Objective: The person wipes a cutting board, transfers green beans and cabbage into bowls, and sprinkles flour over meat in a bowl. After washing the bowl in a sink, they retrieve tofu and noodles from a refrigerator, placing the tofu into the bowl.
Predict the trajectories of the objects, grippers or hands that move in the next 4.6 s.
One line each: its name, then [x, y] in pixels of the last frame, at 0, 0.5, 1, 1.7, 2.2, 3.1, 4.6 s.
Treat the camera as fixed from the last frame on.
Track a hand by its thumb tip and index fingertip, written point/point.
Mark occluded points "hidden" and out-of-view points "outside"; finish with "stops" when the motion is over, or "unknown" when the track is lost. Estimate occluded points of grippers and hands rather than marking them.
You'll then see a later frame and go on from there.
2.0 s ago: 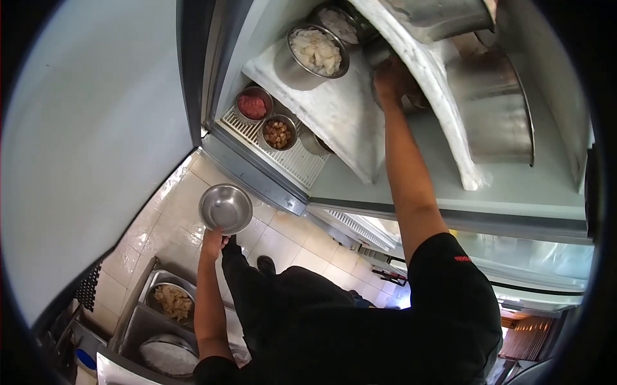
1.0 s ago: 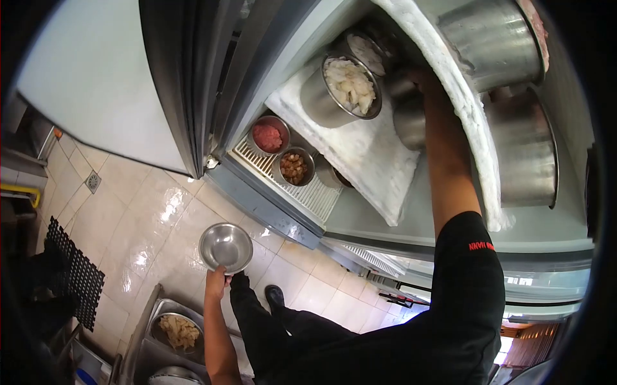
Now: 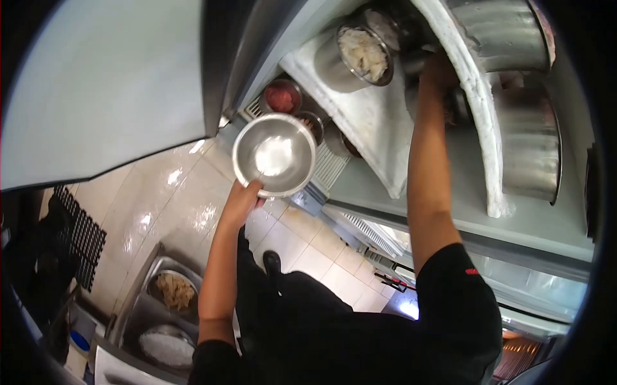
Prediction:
small steel bowl: [274, 155] [283, 158] [259, 171] [220, 218] [247, 198] [258, 193] [266, 315]
handful of tofu strips: hidden [276, 160] [252, 168] [217, 216] [245, 196] [255, 191] [260, 319]
left hand: [260, 184]/[264, 183] [268, 186]/[273, 190] [245, 199]/[249, 200] [213, 242]/[217, 244] [238, 222]/[243, 221] [250, 218]/[253, 218] [271, 330]/[274, 326]
right hand: [433, 49]/[447, 48] [296, 156]/[292, 151] [367, 86]/[366, 82] [409, 29]/[411, 28] [415, 27]/[415, 28] [415, 14]/[415, 15] [251, 309]/[251, 304]

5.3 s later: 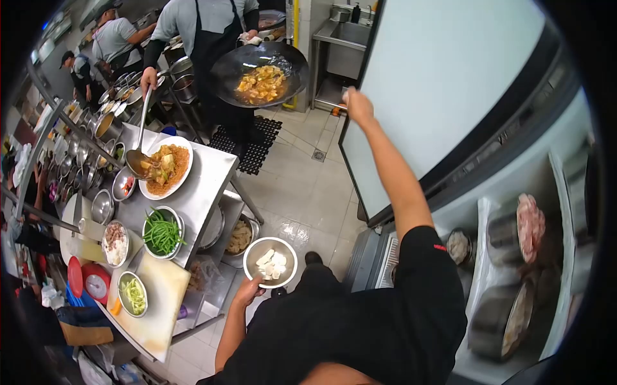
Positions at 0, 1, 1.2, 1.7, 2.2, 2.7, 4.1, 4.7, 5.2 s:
small steel bowl: [270, 263] [277, 245] [280, 243] [272, 247] [250, 276] [276, 301] [293, 309] [274, 298] [284, 315]
solid grey refrigerator door: [439, 101] [430, 112] [426, 104] [400, 91] [374, 137] [335, 184] [326, 155] [394, 254] [397, 343]
handful of tofu strips: [266, 261] [274, 246] [277, 242] [269, 247] [246, 274] [273, 295] [294, 303] [270, 297] [280, 314]
handful of tofu pieces: [277, 266] [285, 245] [287, 243] [280, 248] [256, 280] [277, 307] [295, 314] [278, 303] [282, 323]
left hand: [262, 278]/[266, 277] [280, 264]/[281, 262] [280, 260]/[281, 259] [270, 266]/[273, 264] [240, 292]/[244, 290] [258, 309]/[261, 310] [276, 310]/[275, 310] [260, 312]/[263, 315] [269, 328]/[273, 325]
right hand: [344, 96]/[350, 95] [384, 38]/[386, 38] [373, 35]/[374, 35] [304, 41]/[304, 40] [224, 99]/[231, 99] [190, 210]/[198, 212] [446, 264]/[443, 264] [287, 269]/[290, 264] [299, 322]/[299, 316]

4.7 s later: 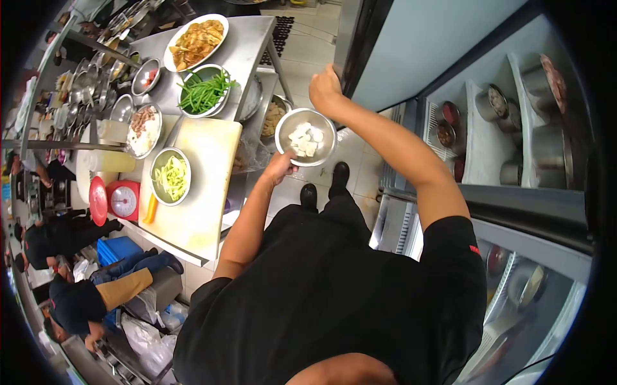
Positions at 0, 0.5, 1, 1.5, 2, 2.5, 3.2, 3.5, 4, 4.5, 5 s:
small steel bowl: [306, 137] [317, 153] [405, 162] [414, 173] [352, 200] [327, 222] [299, 241] [299, 242] [261, 254] [256, 267] [278, 301]
solid grey refrigerator door: [419, 48] [410, 84] [424, 159] stops
glass refrigerator door: [516, 298] [516, 298] [516, 298] [516, 298] [485, 350] [502, 278] [520, 269] [514, 283] [460, 334] outside outside
handful of tofu strips: [301, 136] [312, 151] [405, 158] [413, 170] [351, 197] [324, 218] [295, 237] [296, 237] [258, 249] [254, 260] [279, 294]
handful of tofu pieces: [310, 142] [316, 164] [403, 171] [412, 183] [352, 208] [328, 229] [300, 248] [301, 250] [263, 261] [255, 273] [274, 304]
left hand: [291, 156]/[294, 160] [301, 170]/[305, 168] [383, 167]/[385, 169] [392, 178]/[393, 183] [334, 206]/[336, 211] [310, 228]/[312, 234] [282, 247]/[285, 252] [281, 247]/[286, 250] [244, 254]/[245, 264] [237, 266]/[237, 273] [259, 294]/[257, 297]
right hand: [313, 90]/[317, 88] [333, 153]/[333, 146] [381, 262]/[383, 258] [394, 257]/[394, 254] [446, 211]/[452, 208] [462, 206]/[470, 199] [456, 213]/[467, 199] [449, 204]/[458, 197] [358, 220]/[366, 217] [275, 298]/[280, 299] [272, 327]/[292, 332]

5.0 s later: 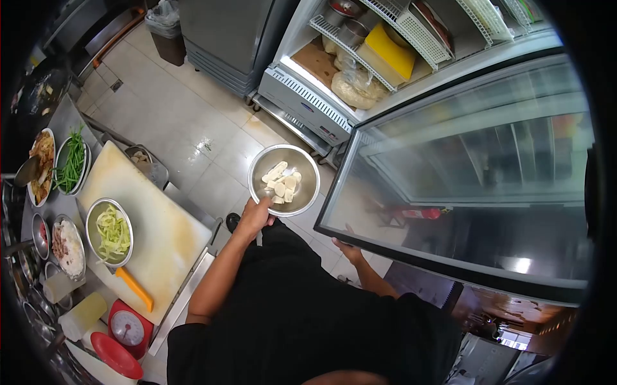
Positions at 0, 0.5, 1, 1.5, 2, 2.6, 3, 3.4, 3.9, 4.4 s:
small steel bowl: [283, 180] [282, 177] [262, 174] [266, 164] [266, 160] [266, 164] [266, 167] [264, 168] [271, 150] [280, 133]
glass refrigerator door: [463, 173] [467, 187] [440, 158] stops
handful of tofu strips: [276, 175] [273, 172] [255, 170] [259, 161] [261, 157] [260, 161] [260, 164] [258, 165] [265, 146] [274, 129]
handful of tofu pieces: [287, 187] [285, 182] [267, 174] [269, 164] [270, 160] [269, 164] [270, 167] [268, 168] [274, 150] [283, 134]
plastic bag of noodles: hidden hidden [340, 51] [342, 50] [348, 48] [352, 46] [344, 48] [347, 42] [349, 50] [351, 50]
left hand: [270, 200]/[274, 207] [273, 198]/[276, 198] [264, 184]/[263, 185] [268, 170]/[266, 172] [267, 166]/[266, 168] [266, 170]/[264, 171] [267, 173]/[265, 174] [264, 173]/[263, 175] [269, 155]/[269, 156] [278, 139]/[278, 140]
right hand: [332, 243]/[345, 226] [364, 239]/[366, 243] [316, 126]/[318, 125] [345, 56]/[345, 63] [361, 52]/[360, 52] [364, 51]/[359, 49] [351, 50]/[354, 50] [363, 47]/[359, 45] [356, 61]/[358, 56] [358, 60]/[361, 56]

